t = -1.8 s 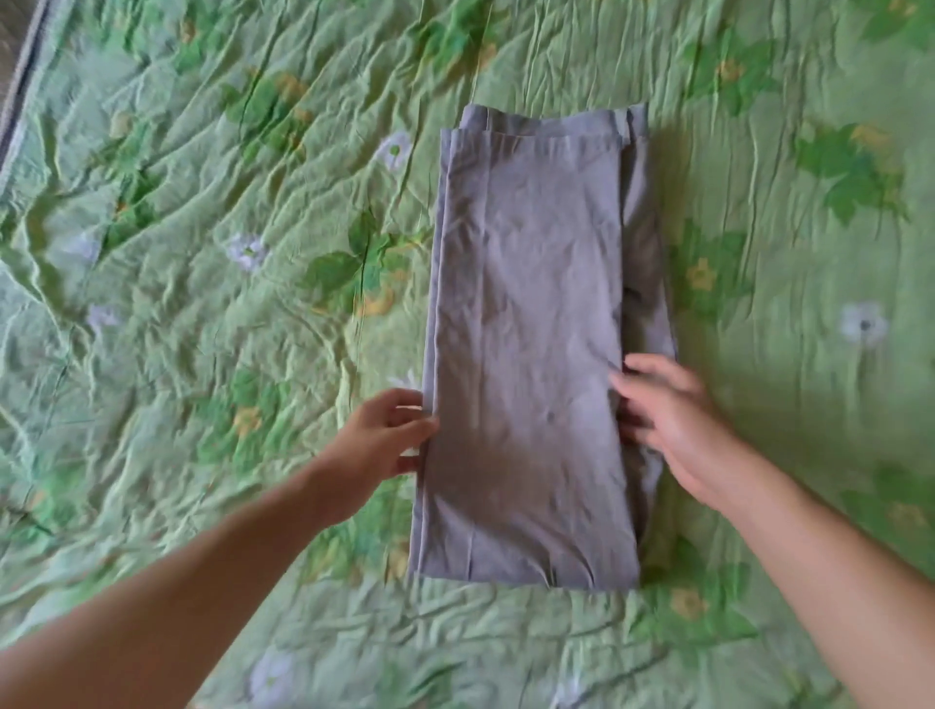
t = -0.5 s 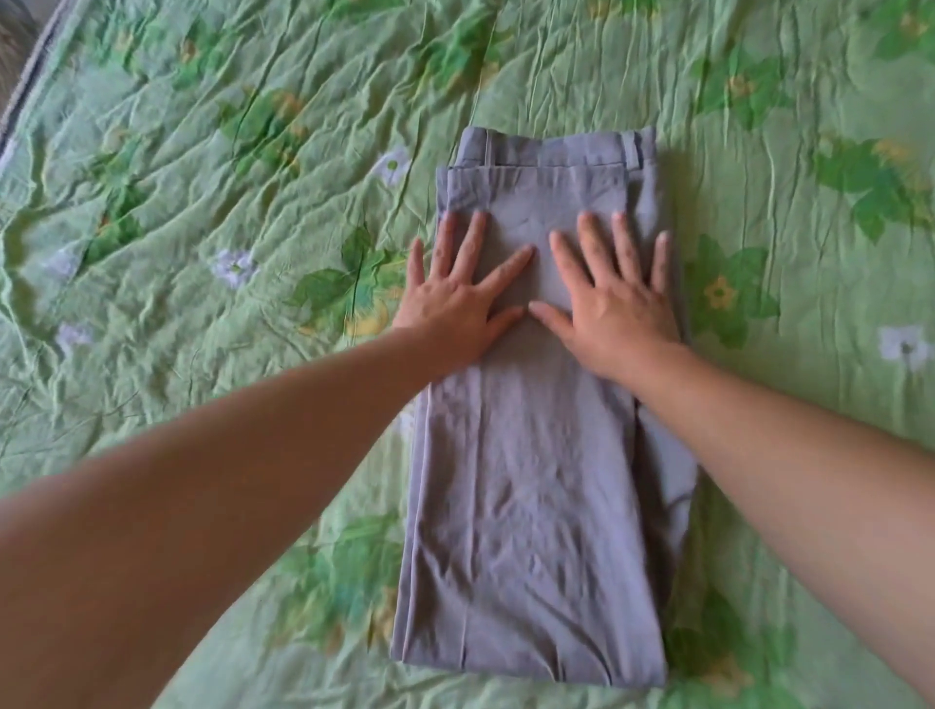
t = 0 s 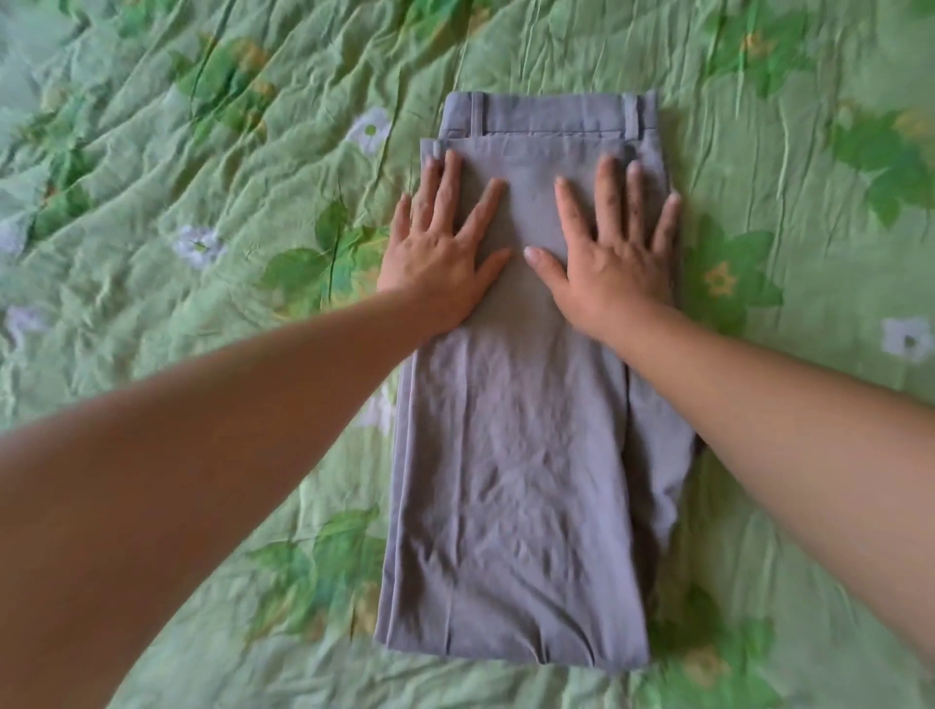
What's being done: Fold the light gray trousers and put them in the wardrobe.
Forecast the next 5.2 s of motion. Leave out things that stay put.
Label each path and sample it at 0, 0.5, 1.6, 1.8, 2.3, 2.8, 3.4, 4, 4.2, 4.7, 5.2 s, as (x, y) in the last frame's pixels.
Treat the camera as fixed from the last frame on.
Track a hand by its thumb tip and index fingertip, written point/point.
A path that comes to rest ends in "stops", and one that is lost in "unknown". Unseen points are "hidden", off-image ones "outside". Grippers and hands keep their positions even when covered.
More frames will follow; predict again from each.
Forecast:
light gray trousers: (533, 380) (538, 386) (557, 249) (552, 248) (544, 370) (549, 438) (548, 400) (562, 414) (558, 426) (648, 210) (550, 345)
left hand: (508, 252)/(493, 184) (383, 471)/(425, 435) (437, 268)/(443, 269) (442, 266)/(426, 273) (419, 407)/(411, 416) (432, 389)/(427, 389) (496, 433)/(485, 343) (449, 462)/(396, 391) (442, 498)/(434, 458) (383, 399)/(424, 303) (519, 405)/(529, 335)
right hand: (533, 252)/(569, 182) (645, 501)/(653, 449) (650, 307)/(618, 304) (651, 325)/(621, 290) (621, 461)/(595, 455) (621, 390)/(624, 391) (565, 401)/(573, 325) (476, 308)/(513, 223) (530, 321)/(539, 298) (934, 385)/(868, 266) (529, 429)/(556, 349)

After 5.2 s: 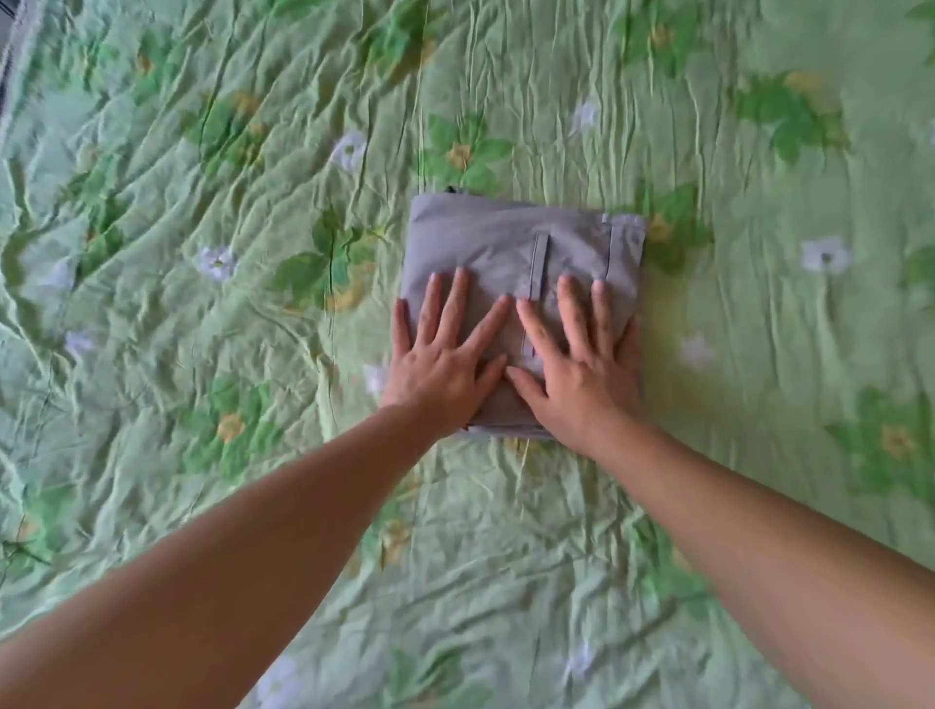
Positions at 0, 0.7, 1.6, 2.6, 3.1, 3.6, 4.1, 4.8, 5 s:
light gray trousers: (519, 300) (514, 313) (594, 317) hidden hidden hidden hidden hidden hidden
left hand: (500, 354)/(500, 295) (465, 338)/(449, 282) (508, 360)/(483, 351) unknown
right hand: (511, 371)/(525, 304) (524, 279)/(539, 220) (634, 281)/(656, 260) unknown

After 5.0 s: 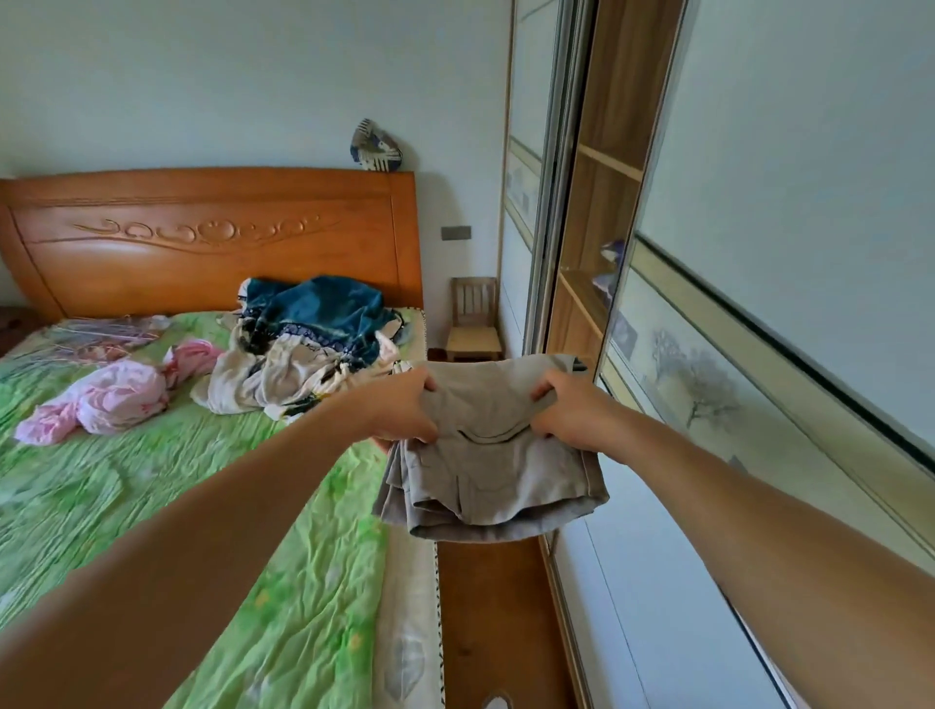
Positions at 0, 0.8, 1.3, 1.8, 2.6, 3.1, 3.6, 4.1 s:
light gray trousers: (491, 446) (502, 197) (557, 133) (623, 111) (708, 134) (720, 141) (660, 100) (625, 96)
left hand: (430, 431)/(438, 390) (475, 186)/(478, 169) (541, 122)/(549, 109) (612, 96)/(626, 84) (703, 121)/(713, 120) (719, 132)/(729, 130) (644, 126)/(655, 128) (571, 136)/(570, 139)
right hand: (535, 423)/(528, 395) (540, 172)/(529, 170) (591, 110)/(591, 111) (662, 91)/(663, 95) (732, 120)/(768, 119) (733, 143)/(755, 148) (659, 126)/(669, 135) (614, 126)/(634, 132)

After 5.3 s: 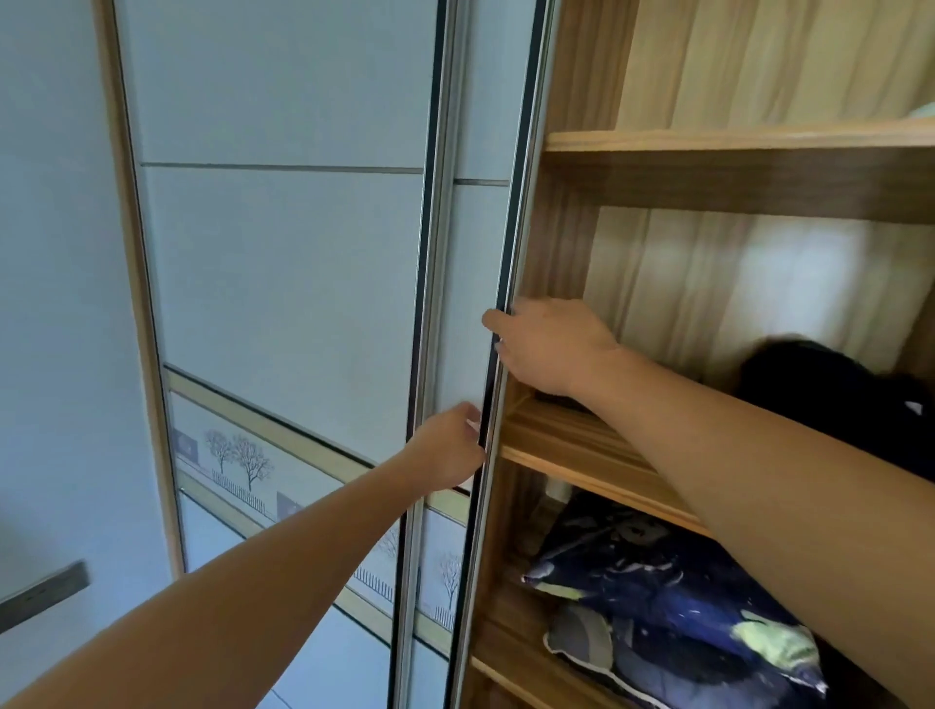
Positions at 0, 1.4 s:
white sliding wardrobe door: (470, 314) (770, 380)
left hand: (474, 450)/(482, 422) (881, 620)/outside
right hand: (503, 335)/(492, 317) outside

